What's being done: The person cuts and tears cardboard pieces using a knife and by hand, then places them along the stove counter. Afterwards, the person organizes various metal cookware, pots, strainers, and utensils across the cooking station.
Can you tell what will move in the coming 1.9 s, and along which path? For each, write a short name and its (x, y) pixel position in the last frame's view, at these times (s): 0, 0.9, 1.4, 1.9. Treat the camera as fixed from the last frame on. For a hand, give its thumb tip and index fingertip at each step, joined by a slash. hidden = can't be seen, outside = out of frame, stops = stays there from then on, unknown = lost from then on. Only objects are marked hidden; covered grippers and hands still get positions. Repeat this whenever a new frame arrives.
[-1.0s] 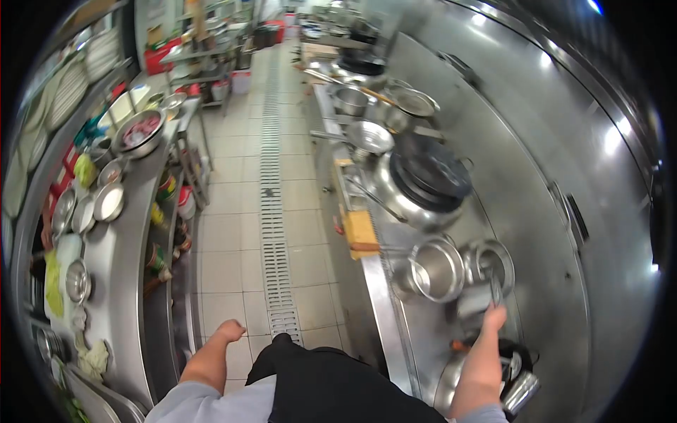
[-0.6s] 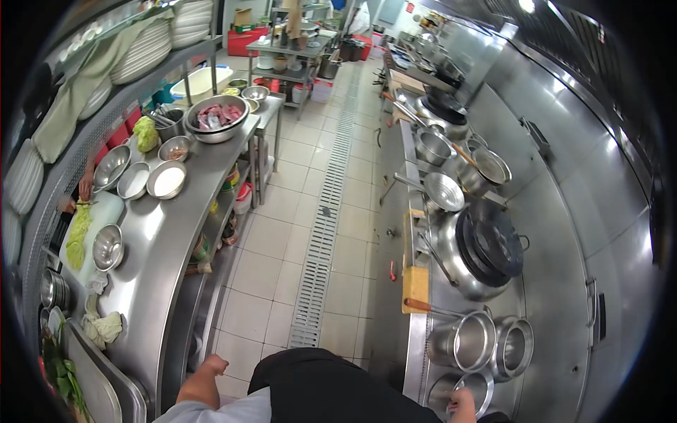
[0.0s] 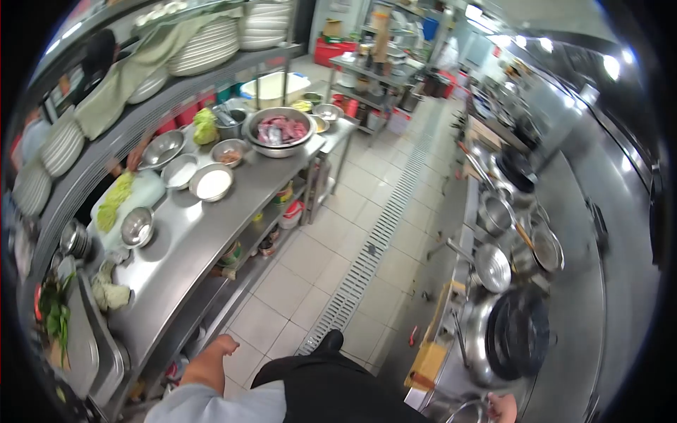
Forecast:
left hand: (239, 346)/(232, 348) (268, 326)/(264, 337) (315, 210)/(310, 215) (390, 143)/(385, 149)
right hand: (489, 394)/(490, 401) (390, 222)/(388, 214) (405, 229)/(410, 229) (404, 186)/(405, 190)

